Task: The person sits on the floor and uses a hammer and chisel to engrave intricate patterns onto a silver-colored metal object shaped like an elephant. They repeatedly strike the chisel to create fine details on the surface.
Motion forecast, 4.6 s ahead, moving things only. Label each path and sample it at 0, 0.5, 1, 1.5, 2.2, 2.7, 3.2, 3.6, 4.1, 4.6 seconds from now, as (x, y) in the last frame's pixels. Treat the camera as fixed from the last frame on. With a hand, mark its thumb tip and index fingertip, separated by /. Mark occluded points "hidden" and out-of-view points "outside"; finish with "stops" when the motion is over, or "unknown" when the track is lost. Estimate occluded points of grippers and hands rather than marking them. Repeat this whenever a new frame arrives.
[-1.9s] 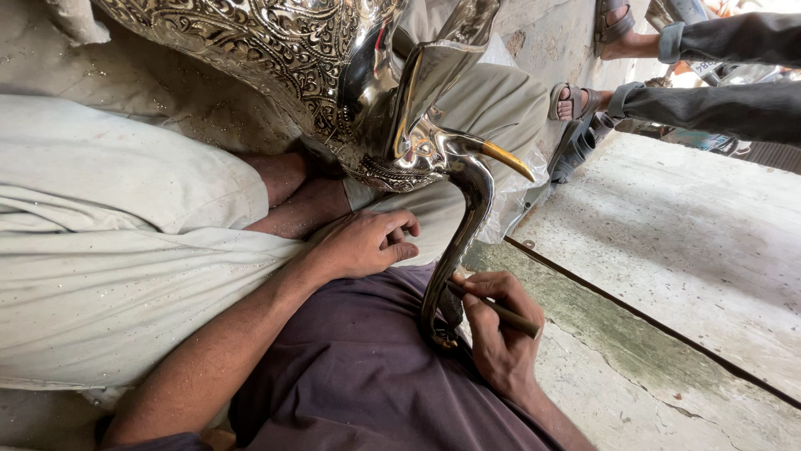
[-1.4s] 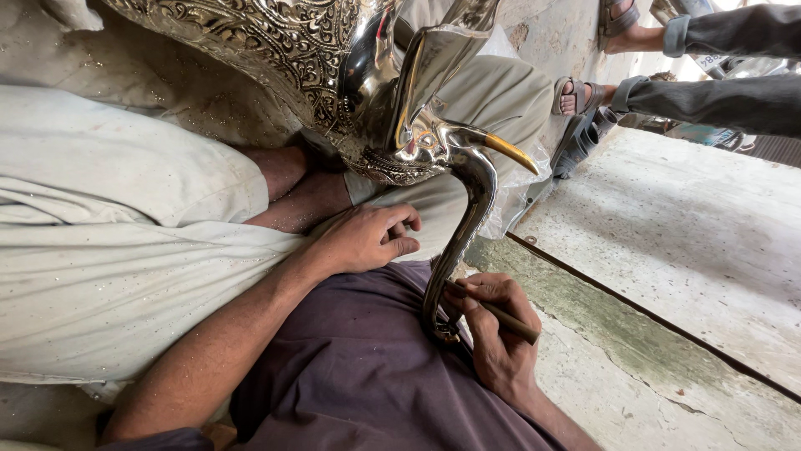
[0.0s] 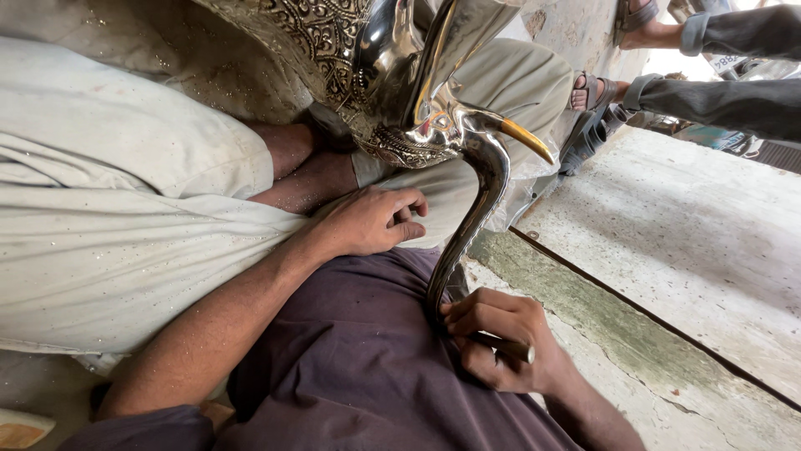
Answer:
engraved silver metal elephant: (363, 56) (363, 56) (363, 56) (363, 56) outside outside outside outside outside outside
metal engraving chisel: (494, 342) (521, 193) (514, 172) (516, 170) (479, 72) (509, 105) (520, 67) (386, 20) (654, 173) (558, 136)
left hand: (422, 233)/(421, 212) (421, 228)/(415, 208) (417, 227)/(412, 209) (423, 225)/(421, 208) outside outside unknown
right hand: (470, 343)/(464, 337) (492, 183)/(496, 172) (483, 175)/(485, 159) (488, 175)/(491, 158) (492, 70)/(496, 84) (511, 105)/(516, 91) (513, 53)/(530, 21) outside (615, 126)/(594, 98) (525, 109)/(509, 95)

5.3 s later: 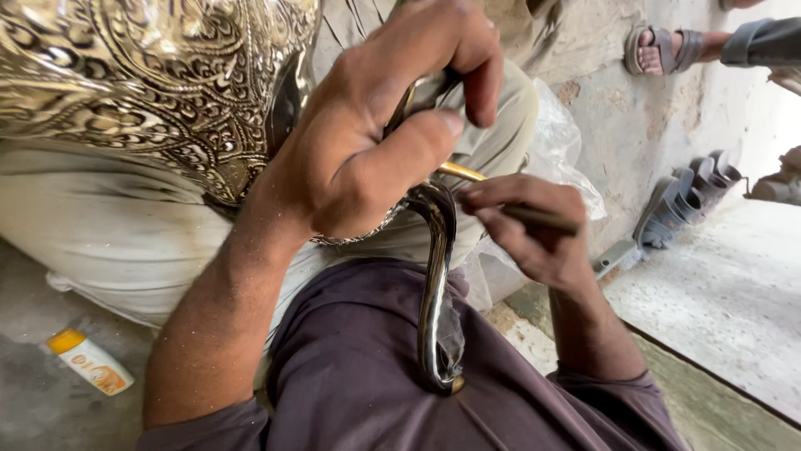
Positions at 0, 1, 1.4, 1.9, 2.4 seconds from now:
engraved silver metal elephant: (232, 94) (277, 123) (269, 120) (279, 115) (287, 121)
metal engraving chisel: (523, 214) (513, 222) (538, 230) (563, 245) (527, 272)
left hand: (428, 138)/(457, 116) (507, 123)/(536, 112) (529, 103)/(553, 93) (571, 86)/(627, 21) (576, 72)/outside
right hand: (487, 207)/(478, 195) (473, 232)/(474, 207) (481, 236)/(486, 214) (492, 234)/(500, 217) (496, 268)/(489, 260)

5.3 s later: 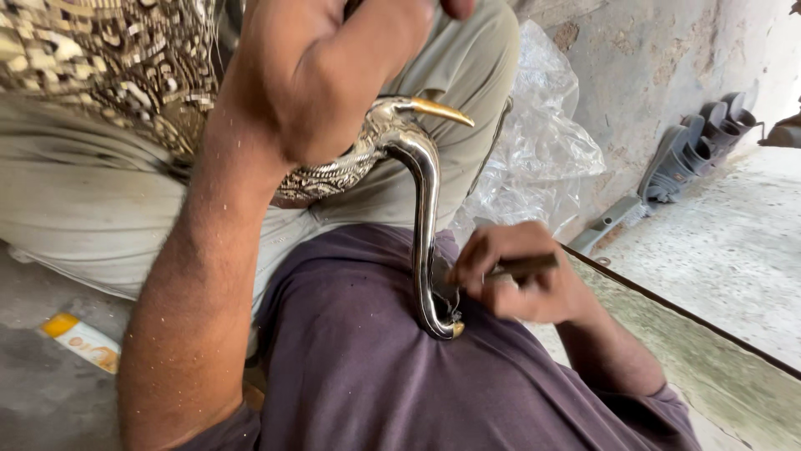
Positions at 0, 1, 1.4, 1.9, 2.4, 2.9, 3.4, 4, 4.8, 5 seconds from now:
engraved silver metal elephant: hidden (182, 46) (185, 60) (167, 72) (155, 66) (150, 67) (167, 78) (185, 74) (168, 59) (167, 58)
metal engraving chisel: (513, 268) (465, 127) (473, 134) (476, 139) (477, 145) (491, 161) (480, 182) (480, 199) (485, 231) (486, 239)
right hand: (484, 281)/(478, 281) (432, 137)/(441, 122) (435, 140)/(445, 129) (437, 146)/(445, 136) (443, 146)/(444, 137) (443, 155)/(445, 149) (440, 173)/(437, 172) (453, 193)/(448, 191) (455, 224)/(454, 226) (456, 230)/(456, 234)

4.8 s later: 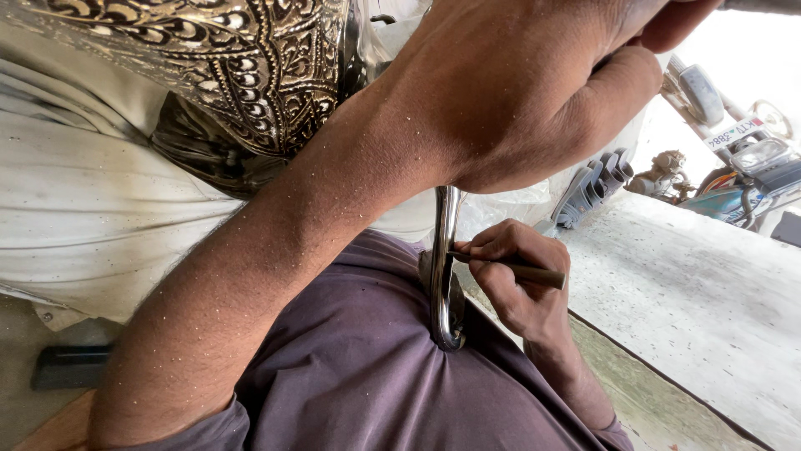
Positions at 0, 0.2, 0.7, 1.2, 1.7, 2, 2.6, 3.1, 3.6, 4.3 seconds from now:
engraved silver metal elephant: (275, 69) (276, 68) (278, 56) (346, 51) (385, 39) (392, 35) (529, 0) (531, 6) (543, 3) (533, 11)
metal engraving chisel: (513, 269) (513, 276) (503, 290) (503, 293) (507, 306) (506, 310) (516, 131) (523, 121) stops
left hand: (610, 38)/(658, 39) (619, 36)/(665, 33) (590, 53)/(598, 64) (565, 61)/(582, 80) (584, 36)/(580, 79) (587, 32)/(581, 78) (594, 51)/(606, 48) (576, 52)/(598, 46) (582, 52)/(590, 46) (570, 54)/(584, 51)
right hand: (483, 259)/(483, 262) (482, 265)/(483, 268) (479, 286)/(478, 284) (478, 288)/(479, 289) (484, 302)/(483, 301) (488, 310)/(482, 309) (494, 145)/(495, 127) (501, 148)/(495, 128) (499, 139)/(503, 128) (502, 139)/(503, 132)

